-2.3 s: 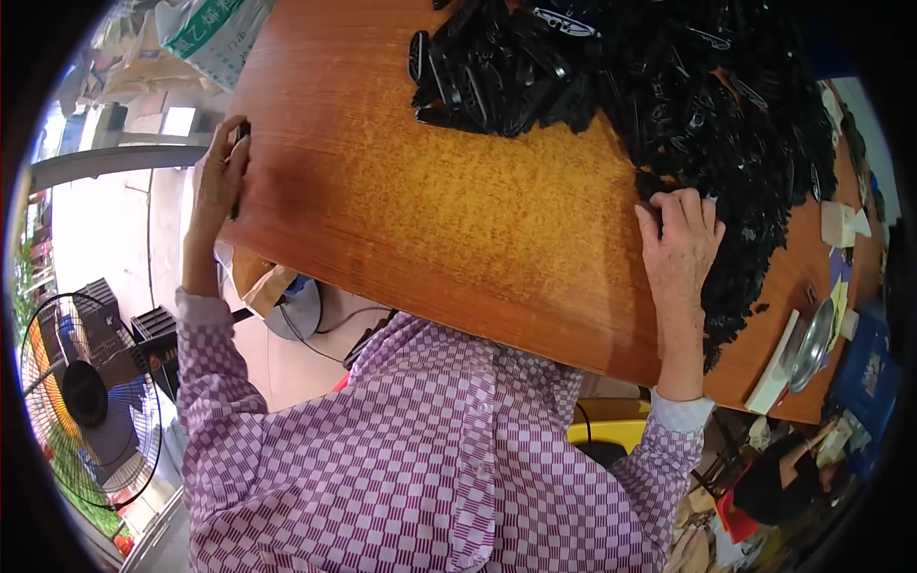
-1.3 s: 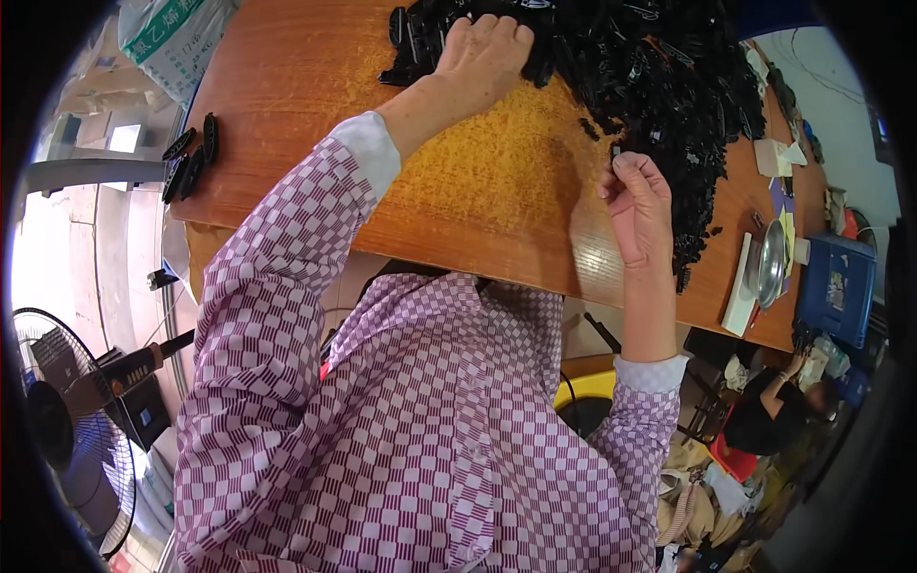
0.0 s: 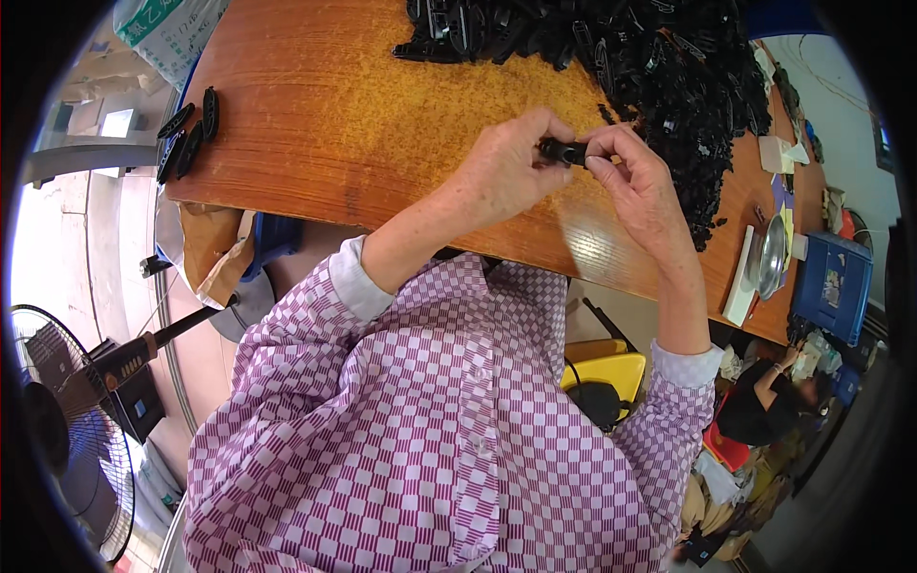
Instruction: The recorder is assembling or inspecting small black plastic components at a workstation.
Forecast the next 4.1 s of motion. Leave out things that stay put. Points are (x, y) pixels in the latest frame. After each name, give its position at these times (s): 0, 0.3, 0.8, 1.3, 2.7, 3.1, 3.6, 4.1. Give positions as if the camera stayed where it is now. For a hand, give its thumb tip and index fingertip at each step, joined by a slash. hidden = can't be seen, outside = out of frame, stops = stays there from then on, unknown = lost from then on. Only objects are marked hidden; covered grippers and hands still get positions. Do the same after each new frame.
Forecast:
black oval plastic housing: (559, 150) (552, 179) (593, 152) (607, 86) (583, 159) (577, 163) (573, 166) hidden
black oval plastic housing: hidden hidden hidden hidden (606, 139) (597, 141) (589, 153) (319, 101)
small black plastic clip: (606, 113) (606, 113) (606, 113) (610, 119) (617, 158) (604, 156) hidden hidden
left hand: (562, 171)/(562, 142) (555, 201)/(553, 164) (577, 183)/(597, 128) (604, 109)/(610, 94) (602, 177)/(593, 124) (592, 178)/(589, 125) (581, 187)/(601, 131) (505, 100)/(522, 85)
right hand: (593, 165)/(596, 159) (576, 192)/(575, 177) (582, 167)/(577, 152) (623, 127)/(622, 117) (627, 164)/(622, 158) (610, 164)/(610, 155) (584, 168)/(585, 152) (627, 146)/(638, 145)

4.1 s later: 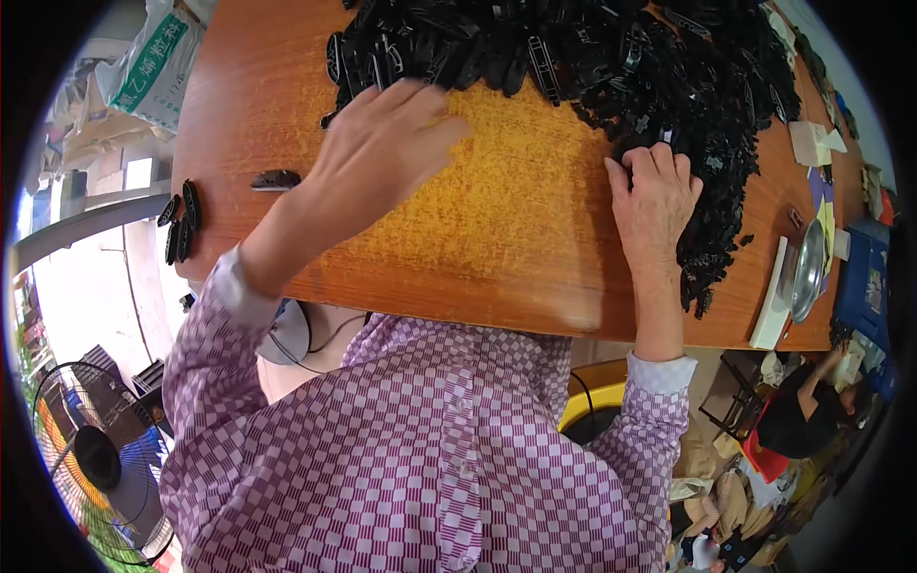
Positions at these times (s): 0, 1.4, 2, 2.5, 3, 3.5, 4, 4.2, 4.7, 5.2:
black oval plastic housing: (275, 180) (241, 142) stops
black oval plastic housing: hidden (492, 244) (486, 256) (503, 242) (531, 228) (349, 190) (245, 163) stops
black oval plastic housing: hidden (348, 118) (348, 118) (348, 118) (348, 118) (348, 118) (364, 114) (373, 131) (479, 258) (489, 332)
small black plastic clip: hidden (599, 204) (524, 231) (530, 221) hidden hidden hidden hidden hidden hidden
small black plastic clip: hidden hidden hidden hidden hidden hidden (609, 187) (584, 221) (562, 269) (518, 309)
left hand: (441, 151)/(454, 129) (491, 212)/(529, 196) (499, 233)/(518, 181) (515, 238)/(522, 180) (540, 256)/(548, 186) (362, 203)/(358, 165) (351, 121)/(356, 104) (361, 132)/(359, 116) (469, 233)/(494, 221) (499, 285)/(530, 295)
right hand: (616, 163)/(629, 160) (608, 210)/(604, 204) (534, 243)/(531, 239) (536, 238)/(536, 237) (532, 236)/(533, 207) (627, 190)/(643, 179) (628, 196)/(627, 186) (607, 233)/(602, 232) (572, 286)/(571, 299) (534, 302)/(525, 303)

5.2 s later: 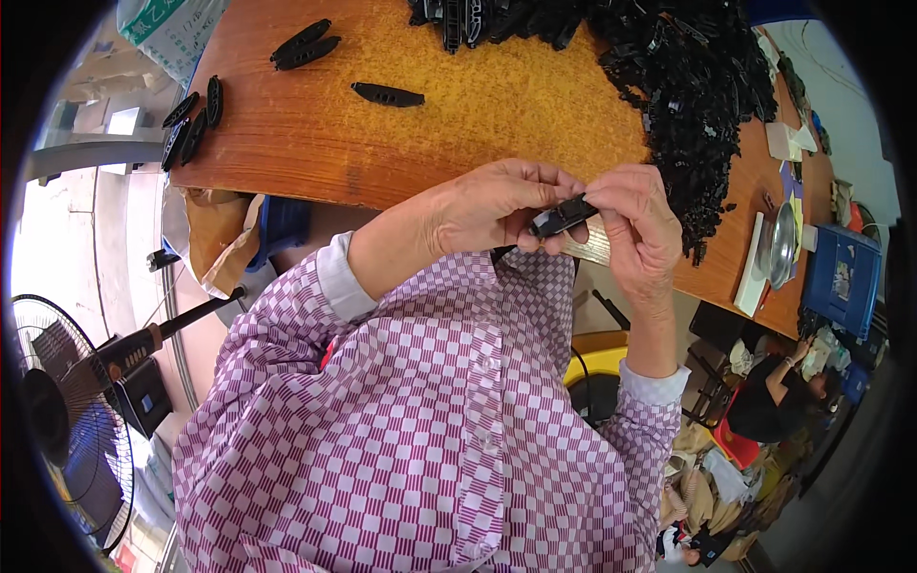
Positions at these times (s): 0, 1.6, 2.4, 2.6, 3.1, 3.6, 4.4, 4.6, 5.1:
black oval plastic housing: (565, 216) (481, 105) (328, 127) stops
black oval plastic housing: hidden hidden hidden (477, 47) (579, 139) (589, 150) (573, 187) (571, 188) (586, 151)
small black plastic clip: hidden hidden hidden hidden (640, 146) (605, 152) hidden hidden hidden
left hand: (568, 180)/(587, 200) (468, 139)/(489, 87) (438, 31)/(461, 26) (451, 33)/(472, 28) (570, 135)/(576, 126) (579, 150)/(585, 137) (576, 177)/(583, 173) (576, 174)/(581, 173) (582, 172)/(585, 116)
right hand: (598, 199)/(596, 192) (648, 139)/(658, 124) (649, 127)/(653, 118) (648, 124)/(651, 119) (642, 157)/(641, 158) (614, 159)/(612, 159) (601, 193)/(601, 180) (598, 190)/(601, 173) (596, 152)/(608, 138)

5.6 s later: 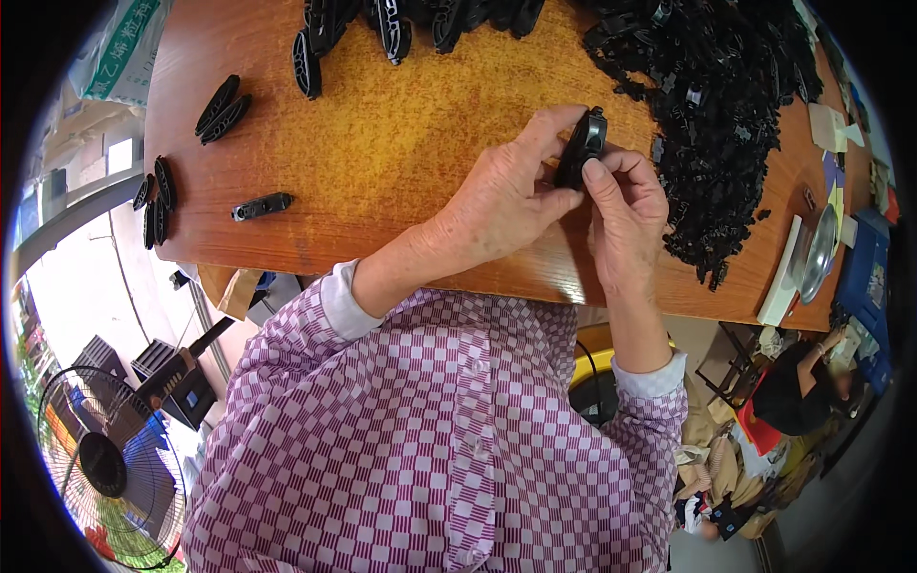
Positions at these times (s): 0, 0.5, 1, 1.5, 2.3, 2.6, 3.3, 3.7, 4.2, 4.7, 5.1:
black oval plastic housing: (580, 149) (581, 162) hidden hidden (228, 168) stops
black oval plastic housing: (307, 64) (307, 64) (307, 64) (300, 53) (534, 190) (520, 181) (325, 138) (254, 133) stops
black oval plastic housing: hidden hidden hidden hidden hidden hidden outside (325, 32) (445, 159) (466, 190) (472, 232)
small black plastic clip: hidden hidden hidden (635, 134) (564, 188) (572, 187) (569, 175) (525, 161) (487, 163) (503, 164) hidden
left hand: (570, 191)/(579, 113) (563, 197)/(596, 137) (309, 126)/(307, 115) (307, 66)/(296, 48) (524, 185)/(544, 163) (503, 173)/(525, 151) (357, 8)/outside (346, 45)/(319, 20) (484, 167)/(457, 113) (493, 193)/(482, 127) (492, 240)/(494, 174)
right hand: (589, 171)/(595, 156) (569, 178)/(575, 148) (669, 149)/(680, 149) (643, 136)/(643, 130) (570, 197)/(564, 192) (586, 189)/(578, 181) (576, 179)/(579, 176) (535, 163)/(536, 157) (500, 172)/(499, 156) (504, 182)/(507, 170) (486, 232)/(492, 193)

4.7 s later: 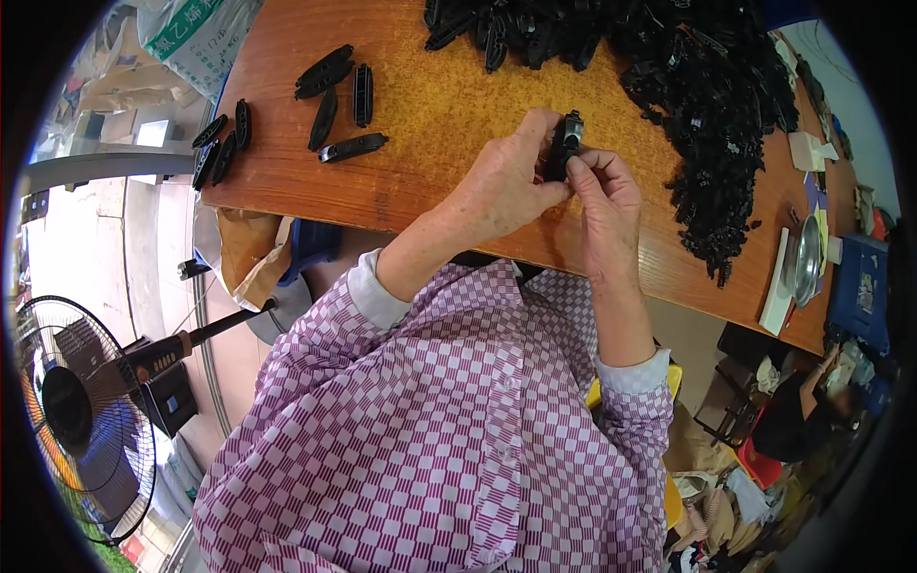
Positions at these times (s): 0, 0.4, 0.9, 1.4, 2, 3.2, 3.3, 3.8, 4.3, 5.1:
black oval plastic housing: (563, 146) (559, 184) hidden hidden (427, 122) stops
black oval plastic housing: hidden hidden hidden (508, 73) (573, 141) hidden hidden (471, 132) stops
black oval plastic housing: hidden hidden hidden hidden hidden hidden hidden (524, 39) (611, 151) (601, 184)
small black plastic clip: (553, 117) (553, 117) (559, 122) (587, 125) (591, 158) hidden hidden hidden hidden hidden
small black plastic clip: hidden hidden hidden hidden hidden hidden hidden (665, 124) (651, 171) (619, 200)
left hand: (557, 180)/(554, 126) (552, 221)/(560, 164) (489, 126)/(477, 107) (511, 80)/(504, 53) (566, 175)/(558, 134) (536, 178)/(531, 163) (545, 138)/(529, 127) (515, 56)/(515, 32) (608, 144)/(606, 140) (593, 169)/(600, 170)
right hand: (572, 165)/(573, 157) (552, 207)/(555, 181) (555, 133)/(569, 127) (593, 136)/(589, 133) (596, 162)/(595, 156) (635, 150)/(636, 135) (663, 134)/(666, 117) (663, 129)/(666, 128) (645, 180)/(660, 178) (631, 207)/(634, 196)

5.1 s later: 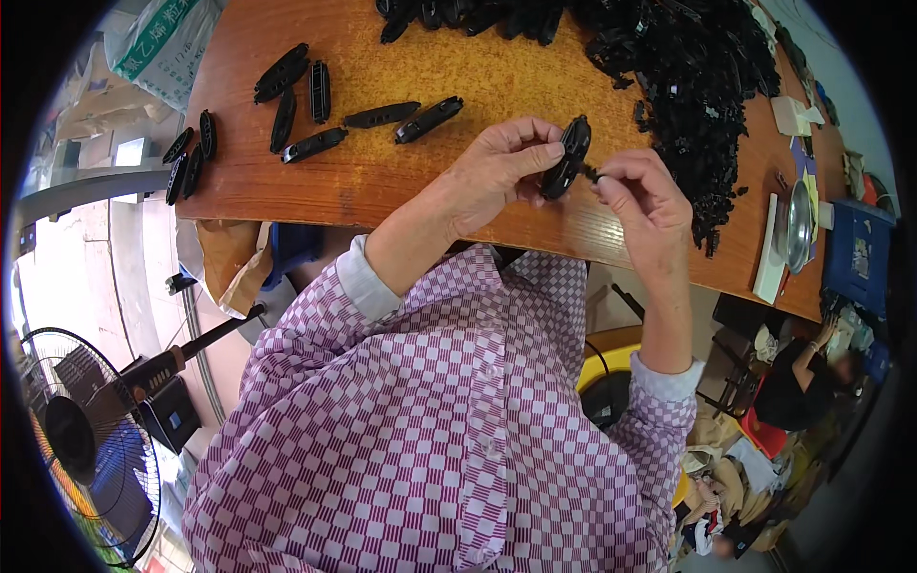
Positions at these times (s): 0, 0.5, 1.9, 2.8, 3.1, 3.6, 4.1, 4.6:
black oval plastic housing: (566, 158) (561, 193) (479, 123) stops
black oval plastic housing: hidden hidden (534, 19) (575, 157) (569, 173) (566, 143) (574, 133) (576, 131)
small black plastic clip: hidden hidden (630, 109) hidden hidden (583, 147) (588, 142) (592, 136)
left hand: (560, 144)/(568, 144) (565, 179)/(567, 174) (517, 39)/(513, 12) (559, 186)/(570, 138) (558, 201)/(565, 156) (564, 176)/(554, 146) (575, 154)/(563, 139) (567, 134)/(566, 136)
right hand: (604, 180)/(607, 169) (580, 196)/(579, 172) (635, 117)/(636, 114) (592, 177)/(592, 164) (591, 183)/(588, 171) (578, 159)/(586, 142) (584, 152)/(581, 151) (590, 147)/(587, 149)

